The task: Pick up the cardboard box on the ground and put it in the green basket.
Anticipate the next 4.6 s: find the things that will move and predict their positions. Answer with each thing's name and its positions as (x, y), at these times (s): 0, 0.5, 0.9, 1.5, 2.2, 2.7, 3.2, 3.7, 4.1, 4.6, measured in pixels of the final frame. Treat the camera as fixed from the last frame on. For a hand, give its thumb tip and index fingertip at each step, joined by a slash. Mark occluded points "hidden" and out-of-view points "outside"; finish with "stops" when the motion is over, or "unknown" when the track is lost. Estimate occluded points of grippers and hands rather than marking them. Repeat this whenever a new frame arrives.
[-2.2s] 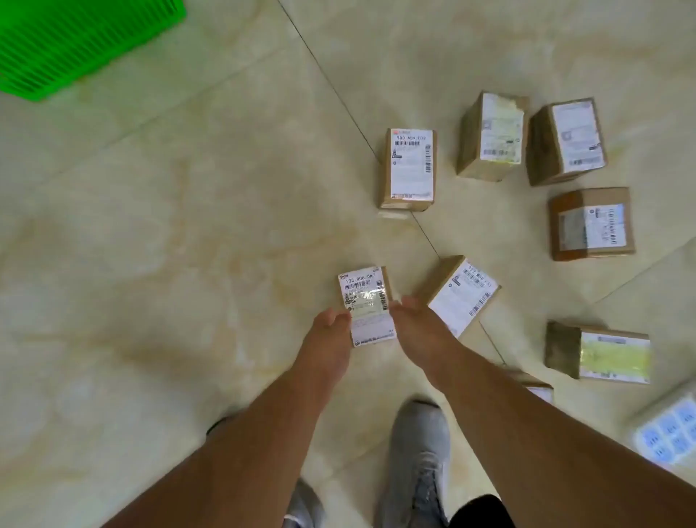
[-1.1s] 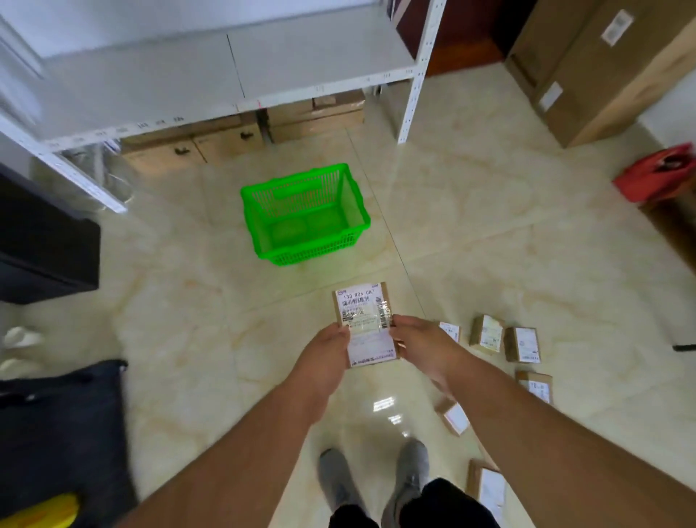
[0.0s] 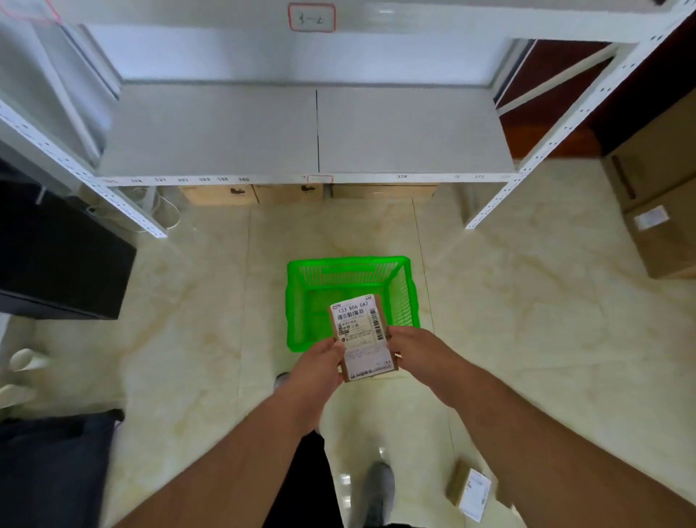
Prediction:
cardboard box with taped white label: (363, 337) (334, 295) (328, 304) (317, 296) stops
cardboard box with red-logo white label: (473, 489) (473, 489) (473, 489) (473, 489) (473, 489) (473, 489) (473, 489) (473, 489) (473, 492) (459, 457)
left hand: (341, 346)/(356, 342) (322, 296)/(330, 294) (328, 309)/(331, 303) (327, 301)/(325, 294) (347, 304)/(345, 302) (399, 357)/(394, 351) (447, 465)/(446, 458) (477, 503)/(462, 485) (472, 507)/(473, 502) (458, 472)/(462, 464)
right hand: (389, 344)/(367, 340) (344, 286)/(339, 294) (332, 292)/(337, 297) (322, 291)/(320, 290) (356, 294)/(349, 298) (418, 365)/(410, 374) (458, 495)/(452, 491) (493, 523)/(495, 519) (486, 512)/(479, 501) (476, 471)/(467, 471)

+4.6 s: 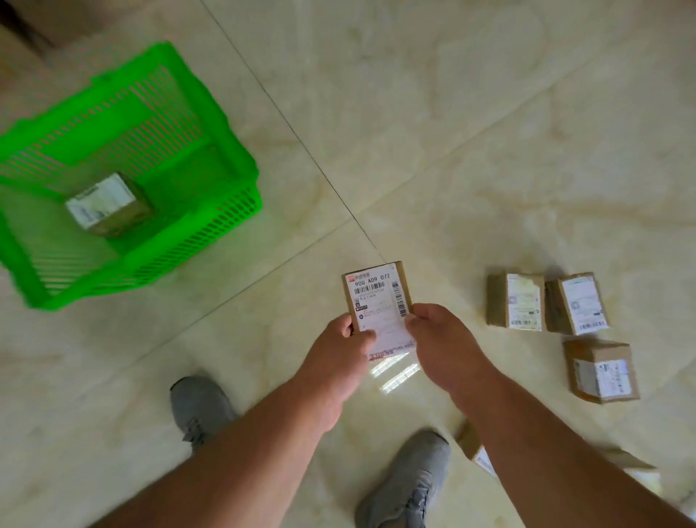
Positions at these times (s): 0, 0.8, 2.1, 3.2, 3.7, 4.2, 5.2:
cardboard box with red-logo white label: (380, 310) (54, 184) (158, 173) (152, 178) (157, 174) stops
left hand: (376, 337)/(386, 318) outside/(9, 176) (147, 172)/(146, 164) (153, 168)/(149, 164) (136, 153)/(146, 160) (151, 134)/(154, 127) (493, 439)/(486, 421)
right hand: (412, 316)/(397, 324) (11, 146)/(10, 168) (149, 147)/(156, 154) (140, 159)/(137, 163) (139, 144)/(132, 137) (154, 77)/(169, 82) (519, 486)/(508, 489)

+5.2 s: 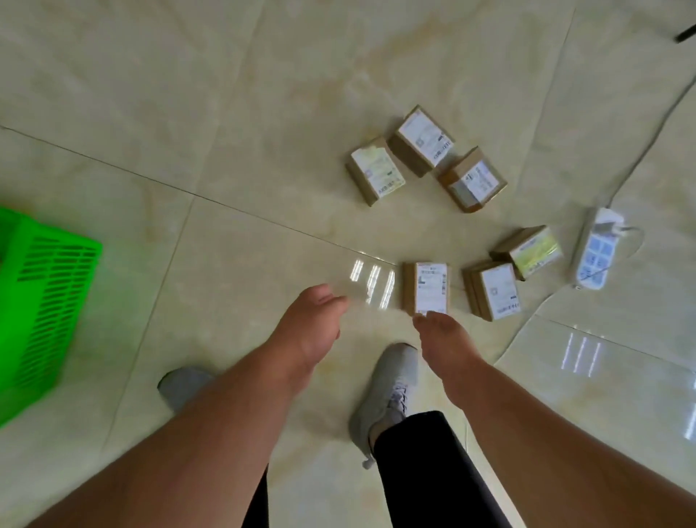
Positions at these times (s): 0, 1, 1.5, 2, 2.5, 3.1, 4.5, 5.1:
cardboard box with red-logo white label: (426, 288) (414, 292) (240, 300) outside outside outside outside outside
left hand: (348, 302)/(344, 292) (409, 311)/(419, 295) (230, 316)/(244, 298) outside outside outside unknown
right hand: (418, 316)/(414, 324) (431, 302)/(416, 296) (268, 302)/(249, 292) outside outside outside outside outside

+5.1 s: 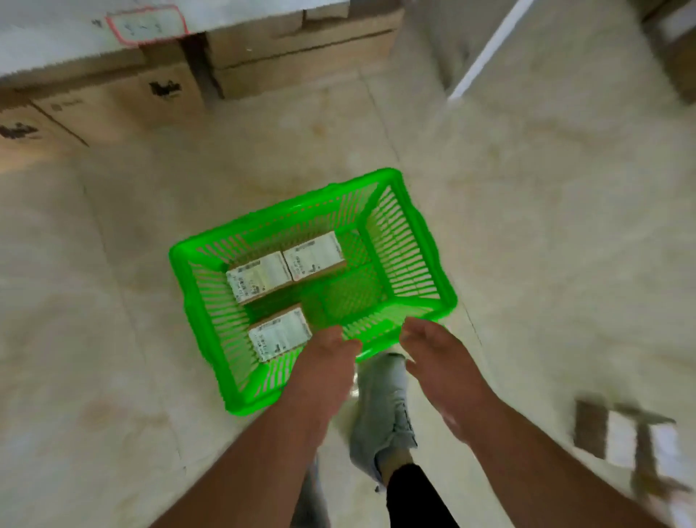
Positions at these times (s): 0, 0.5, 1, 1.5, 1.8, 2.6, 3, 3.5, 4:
cardboard box with white QR label: outside outside outside outside outside outside outside outside (437, 373)
left hand: (362, 342)/(362, 337) (582, 527)/(542, 478) outside outside outside outside outside outside (417, 427)/(429, 372)
right hand: (399, 337)/(400, 323) outside outside outside outside outside outside outside (468, 401)/(433, 377)

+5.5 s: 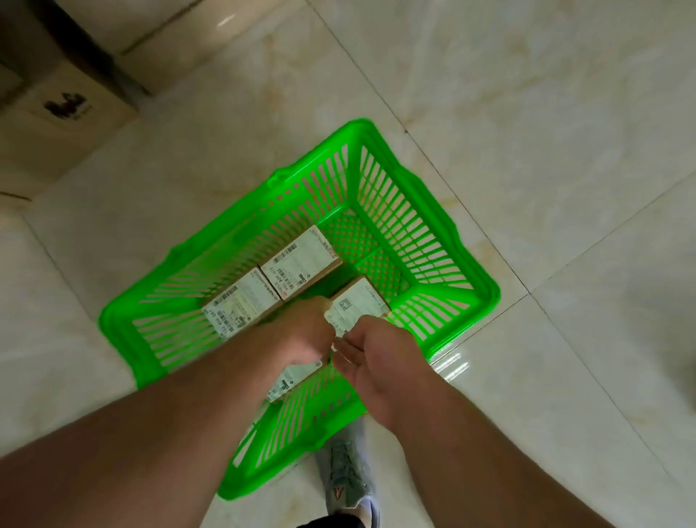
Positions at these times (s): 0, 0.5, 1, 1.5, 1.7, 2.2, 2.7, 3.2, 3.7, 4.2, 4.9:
cardboard box with yellow-stained label: outside outside outside outside outside outside outside outside outside (562, 146) (361, 231)
right hand: (342, 343)/(343, 332) outside outside outside outside outside outside outside outside outside/(654, 109) (380, 239)/(361, 226)

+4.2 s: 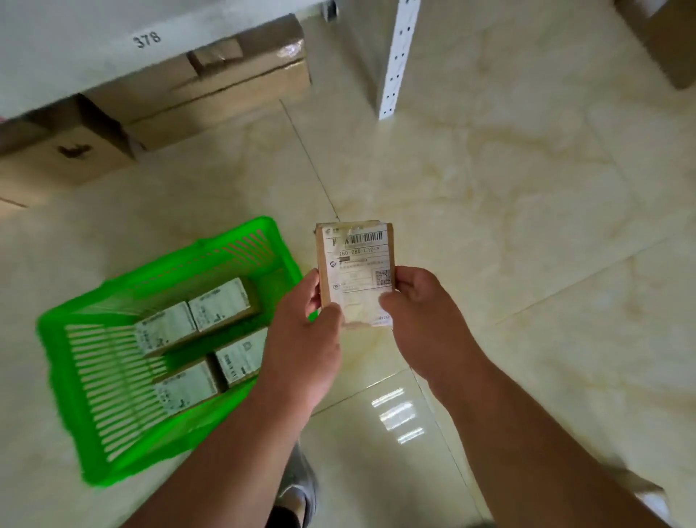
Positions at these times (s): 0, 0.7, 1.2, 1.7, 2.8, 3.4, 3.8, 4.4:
cardboard box with yellow-stained label: (357, 273) (260, 292) (268, 283) (269, 293) (269, 293) hidden hidden hidden
left hand: (337, 307)/(364, 272) (233, 319)/(246, 294) (248, 303)/(260, 287) (230, 336)/(228, 320) (502, 491)/(489, 443) outside outside outside
right hand: (386, 297)/(381, 270) (245, 306)/(243, 292) (255, 299)/(256, 283) (251, 304)/(253, 297) outside outside outside outside

